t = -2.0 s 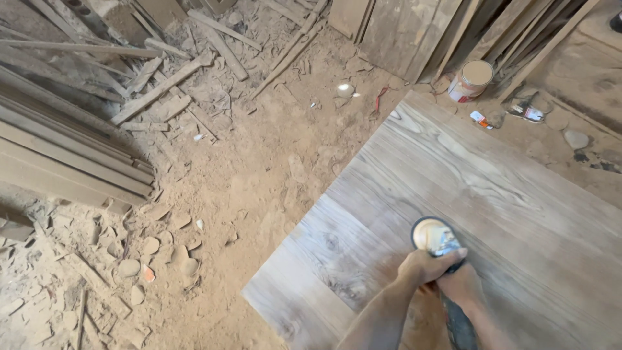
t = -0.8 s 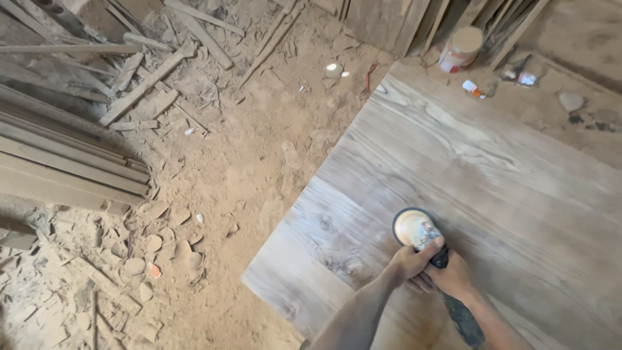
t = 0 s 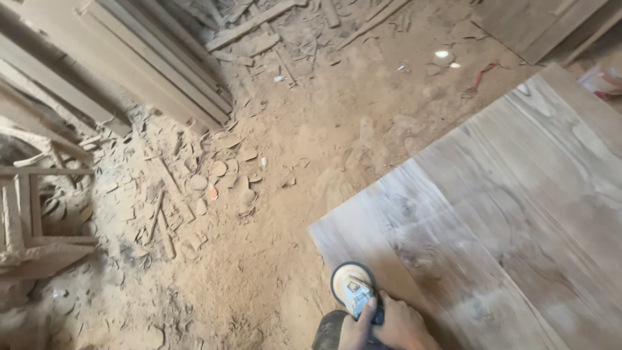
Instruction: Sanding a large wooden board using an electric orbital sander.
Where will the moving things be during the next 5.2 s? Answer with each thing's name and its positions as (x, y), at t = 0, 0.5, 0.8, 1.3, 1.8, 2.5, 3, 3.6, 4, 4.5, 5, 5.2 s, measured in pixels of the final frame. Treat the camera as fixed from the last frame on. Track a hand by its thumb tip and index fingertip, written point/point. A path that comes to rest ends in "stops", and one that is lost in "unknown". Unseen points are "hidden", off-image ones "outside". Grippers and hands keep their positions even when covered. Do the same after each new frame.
electric sander with round pad: (363, 301) (369, 259) (395, 246) (445, 236) (427, 239) (426, 262) (468, 234) (410, 244) (343, 266) (356, 231) (417, 197) (430, 186)
left hand: (373, 302)/(371, 308) (369, 252)/(377, 273) (398, 241)/(402, 259) (452, 230)/(445, 255) (435, 233)/(427, 252) (430, 259)/(430, 276) (479, 226)/(465, 254) (419, 244)/(416, 260) (348, 259)/(357, 272) (360, 224)/(366, 246) (426, 191)/(418, 206) (441, 176)/(432, 199)
right hand: (372, 317)/(382, 291) (370, 276)/(384, 255) (392, 262)/(408, 243) (432, 253)/(450, 243) (416, 257)/(431, 255) (419, 282)/(440, 269) (453, 253)/(470, 247) (401, 265)/(420, 252) (347, 279)/(356, 261) (355, 247)/(368, 231) (410, 215)/(423, 204) (422, 206)/(436, 196)

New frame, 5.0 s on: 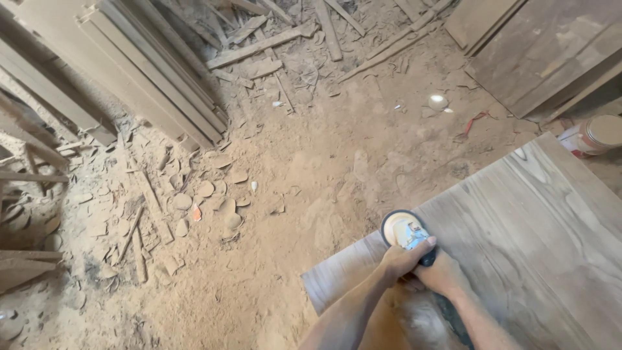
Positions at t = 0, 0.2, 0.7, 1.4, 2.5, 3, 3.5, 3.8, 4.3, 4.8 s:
electric sander with round pad: (419, 244) (433, 235) (474, 229) (372, 262) (431, 249) (349, 312) (461, 248) (492, 272) (420, 257) (383, 298)
left hand: (431, 241)/(419, 253) (448, 229)/(434, 249) (491, 219)/(459, 237) (382, 259)/(377, 277) (442, 248)/(415, 269) (368, 302)/(364, 308) (479, 242)/(458, 256) (516, 278)/(467, 271) (435, 254)/(419, 272) (388, 296)/(383, 302)
right hand: (410, 262)/(423, 250) (423, 253)/(436, 242) (459, 239)/(466, 246) (371, 282)/(379, 272) (414, 261)/(434, 265) (366, 316)/(371, 298) (447, 264)/(455, 271) (472, 270)/(480, 283) (411, 272)/(422, 275) (391, 326)/(397, 306)

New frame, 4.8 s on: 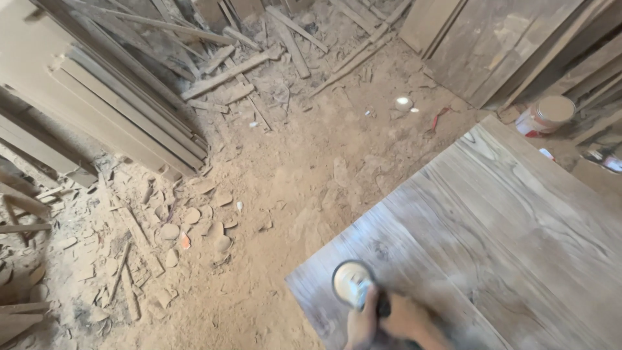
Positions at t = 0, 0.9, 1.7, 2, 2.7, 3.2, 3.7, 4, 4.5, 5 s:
electric sander with round pad: (367, 295) (456, 253) (391, 268) (420, 281) (400, 284) (325, 308) (369, 298) (343, 332) (371, 311) (367, 340)
left hand: (372, 292)/(370, 300) (481, 260)/(437, 277) (394, 258)/(391, 278) (431, 275)/(424, 294) (411, 287)/(397, 303) (323, 302)/(341, 320) (373, 295)/(375, 312) (343, 326)/(351, 334) (374, 310)/(380, 328) (368, 336)/(373, 339)
right hand: (376, 319)/(381, 301) (443, 264)/(454, 279) (385, 289)/(400, 279) (411, 301)/(425, 292) (397, 300)/(407, 295) (332, 327)/(338, 307) (370, 321)/(380, 302) outside/(361, 329) (375, 338)/(385, 310) outside/(379, 332)

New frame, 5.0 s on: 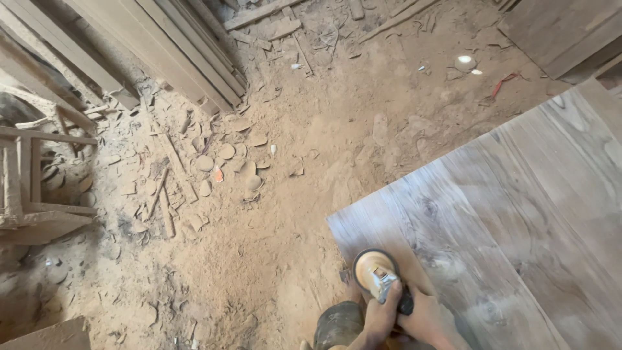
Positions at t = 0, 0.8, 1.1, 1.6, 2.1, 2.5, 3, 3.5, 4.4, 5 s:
electric sander with round pad: (391, 288) (398, 298) (461, 273) (426, 275) (444, 259) (465, 253) (436, 274) (471, 266) (477, 241) (401, 257)
left hand: (394, 284)/(395, 290) (406, 298)/(405, 299) (476, 273)/(462, 293) (439, 275)/(431, 295) (455, 259)/(446, 276) (482, 254)/(461, 266) (444, 271)/(437, 287) (494, 270)/(466, 285) (497, 236)/(472, 257) (411, 253)/(405, 264)
right hand: (394, 308)/(404, 283) (405, 322)/(415, 296) (452, 298)/(467, 289) (423, 296)/(439, 287) (440, 284)/(455, 265) (453, 275)/(470, 269) (431, 299)/(445, 278) (455, 284)/(469, 284) (461, 259)/(473, 262) (406, 276)/(421, 261)

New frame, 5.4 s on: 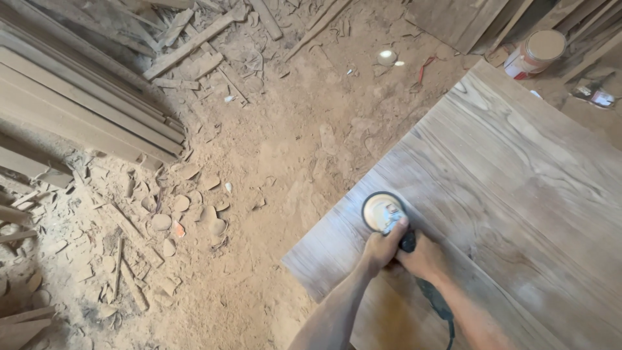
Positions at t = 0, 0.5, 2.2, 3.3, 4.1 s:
electric sander with round pad: (397, 227) (423, 246) (501, 324) (460, 290) (446, 311)
left hand: (401, 218)/(400, 241) (439, 245)/(410, 267) outside/(476, 322) (478, 295)/(453, 300) (375, 323)/(357, 305)
right hand: (394, 249)/(407, 242) (407, 258)/(421, 263) outside/(464, 349) (442, 301)/(456, 305) (425, 320)/(443, 320)

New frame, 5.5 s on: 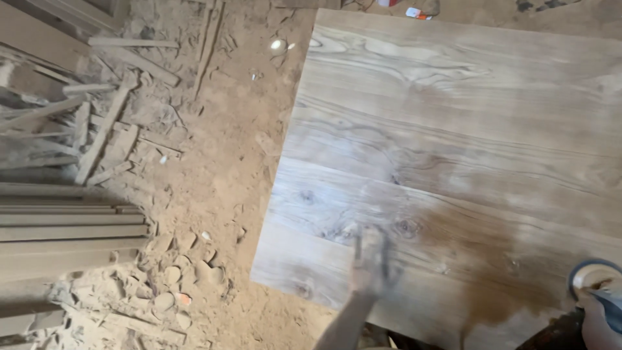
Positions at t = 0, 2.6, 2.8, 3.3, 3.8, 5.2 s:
electric sander with round pad: (605, 297) (449, 224) (483, 247) (488, 259) (306, 179) (461, 200)
right hand: (563, 287)/(574, 285) (427, 213)/(454, 224) (463, 232)/(485, 245) (474, 236)/(475, 244) (289, 180)/(308, 180) (445, 181)/(450, 191)

